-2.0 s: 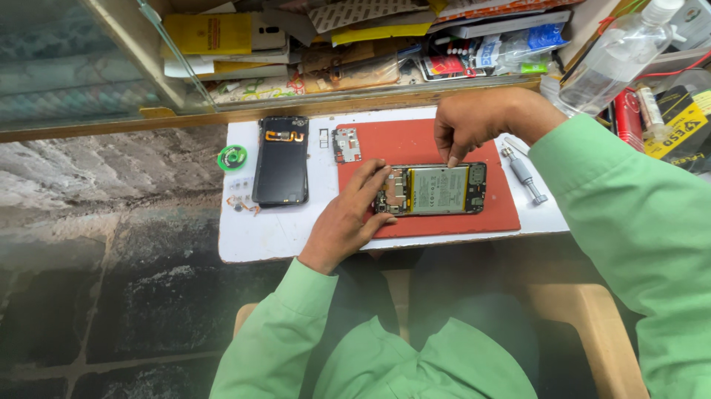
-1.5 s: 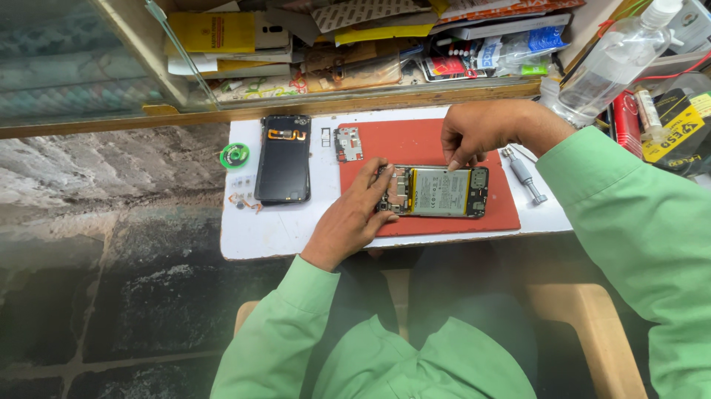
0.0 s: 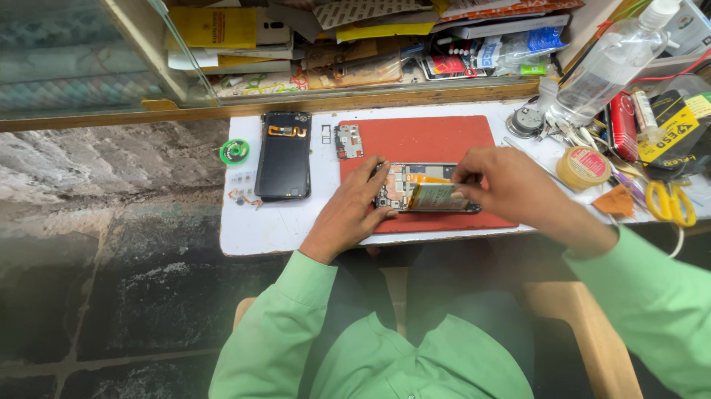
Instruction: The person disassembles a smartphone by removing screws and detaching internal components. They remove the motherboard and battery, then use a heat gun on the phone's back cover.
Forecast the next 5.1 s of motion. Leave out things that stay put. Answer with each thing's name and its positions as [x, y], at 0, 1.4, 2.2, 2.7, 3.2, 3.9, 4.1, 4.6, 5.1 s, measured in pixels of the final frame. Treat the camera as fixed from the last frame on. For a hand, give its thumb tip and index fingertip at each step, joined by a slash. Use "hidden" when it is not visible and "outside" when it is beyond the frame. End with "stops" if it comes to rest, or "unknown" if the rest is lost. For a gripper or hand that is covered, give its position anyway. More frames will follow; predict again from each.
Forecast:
silver phone battery with yellow edges: [437, 196] [506, 122] [481, 114] [481, 114] [481, 114] [478, 113] [474, 109] [463, 121] [465, 118]
left hand: [393, 214]/[386, 164] [392, 211]/[380, 163] [392, 211]/[379, 161] [392, 211]/[379, 162] [392, 213]/[379, 162] [393, 213]/[380, 163] [392, 213]/[379, 163] [398, 239]/[380, 164] [401, 235]/[380, 166]
right hand: [458, 195]/[459, 182] [514, 132]/[518, 126] [505, 103]/[507, 97] [445, 132]/[443, 128] [496, 105]/[493, 98] [474, 131]/[485, 127] [485, 123]/[490, 121] [471, 141]/[468, 134] [485, 231]/[491, 205]

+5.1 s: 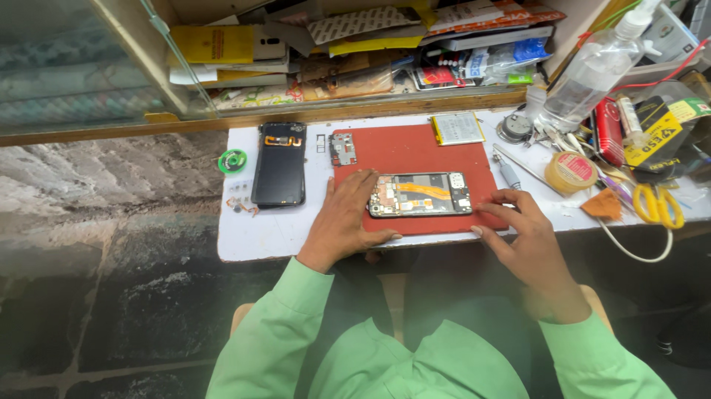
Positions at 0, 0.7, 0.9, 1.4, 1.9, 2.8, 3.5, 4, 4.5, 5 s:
opened smartphone with printed black screen: [420, 194] [419, 190] [421, 187] [419, 189] [420, 190] [418, 191] [423, 155] [424, 136] [418, 136] [417, 134]
left hand: [396, 238]/[375, 172] [389, 220]/[375, 167] [389, 221]/[376, 164] [386, 222]/[378, 165] [384, 222]/[376, 168] [387, 222]/[373, 167] [415, 169]/[399, 97] [408, 116]/[415, 76] [401, 113]/[404, 78] [401, 113]/[403, 78]
right hand: [476, 232]/[481, 207] [456, 200]/[455, 190] [414, 210]/[415, 201] [405, 209]/[406, 200] [402, 209]/[404, 205] [465, 200]/[465, 197] [427, 200]/[429, 163] [441, 167]/[437, 155] [418, 187]/[425, 154] [422, 183]/[424, 156]

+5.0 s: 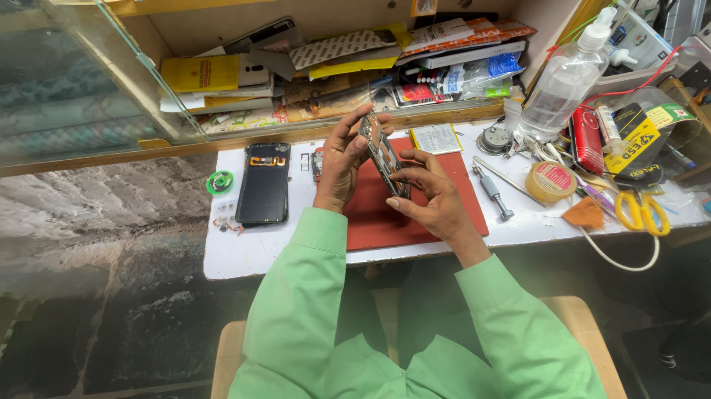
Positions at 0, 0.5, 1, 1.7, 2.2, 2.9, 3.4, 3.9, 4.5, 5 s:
opened smartphone with printed black screen: [383, 157] [392, 148] [394, 147] [372, 159] [371, 152] [368, 151] [377, 156] stops
left hand: [364, 139]/[368, 106] [395, 153]/[370, 97] [383, 137]/[359, 101] [352, 131]/[348, 125] [356, 130]/[351, 122] [355, 129]/[353, 118] [363, 128]/[362, 115] [366, 128]/[360, 105] [367, 129]/[361, 105] [370, 133]/[363, 108]
right hand: [391, 204]/[392, 177] [410, 190]/[407, 168] [428, 169]/[429, 146] [447, 167]/[451, 157] [467, 136]/[466, 133] [469, 128]/[473, 127] [452, 130]/[455, 122] [402, 110]/[400, 102] [393, 103]/[390, 100] [399, 105]/[390, 104]

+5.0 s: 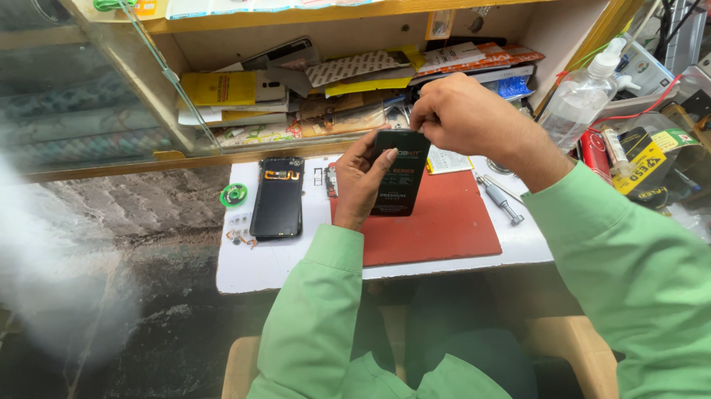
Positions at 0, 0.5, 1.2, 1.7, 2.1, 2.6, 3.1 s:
opened smartphone with printed black screen: [399, 174] [398, 177] [401, 177] [394, 201] [383, 217] [399, 211] [399, 217]
left hand: [395, 152]/[387, 127] [395, 155]/[392, 136] [392, 154]/[390, 141] [363, 186]/[353, 180] [357, 217]/[349, 198] [376, 218]/[359, 202] [370, 220]/[356, 210]
right hand: [426, 127]/[418, 126] [426, 144]/[422, 139] [447, 123]/[442, 115] [493, 216]/[495, 214] [510, 227]/[516, 217] [651, 230]/[655, 222] outside

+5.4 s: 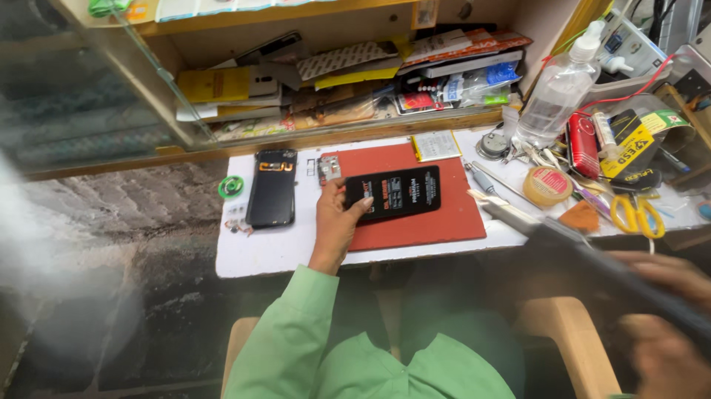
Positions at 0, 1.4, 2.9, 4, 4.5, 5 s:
black heat gun with hose: [600, 266] [400, 262] [401, 271] [406, 271] [420, 268] [422, 268]
left hand: [368, 200]/[356, 183] [360, 203]/[353, 177] [340, 185]/[357, 185] stops
right hand: [607, 316]/[609, 273] [399, 284]/[416, 256] [398, 290]/[414, 265] [399, 289]/[417, 264] [412, 287]/[432, 261] [413, 287]/[434, 261]

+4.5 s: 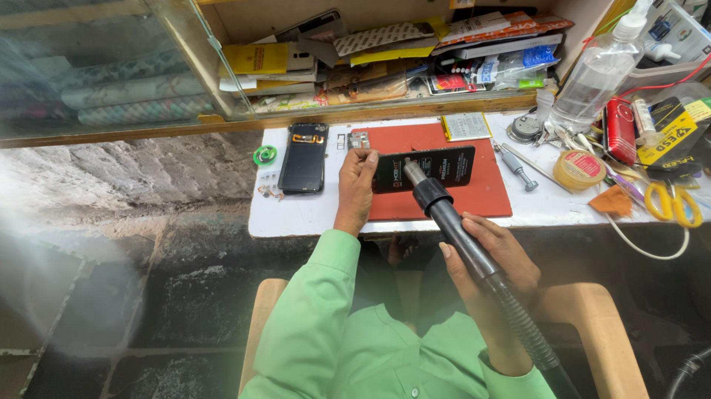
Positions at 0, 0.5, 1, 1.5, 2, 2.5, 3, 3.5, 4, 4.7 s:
black heat gun with hose: [455, 226] [457, 226] [449, 227] [463, 227] [477, 226] [459, 228] [478, 227] [489, 226] [472, 229] [502, 225]
right hand: [446, 245]/[467, 220] [447, 245]/[469, 219] [441, 245]/[463, 221] [454, 244]/[477, 220] [472, 243]/[496, 218] [454, 247]/[476, 222] [471, 242]/[493, 219] [482, 242]/[507, 218] [465, 246]/[488, 222] [496, 241]/[521, 218]

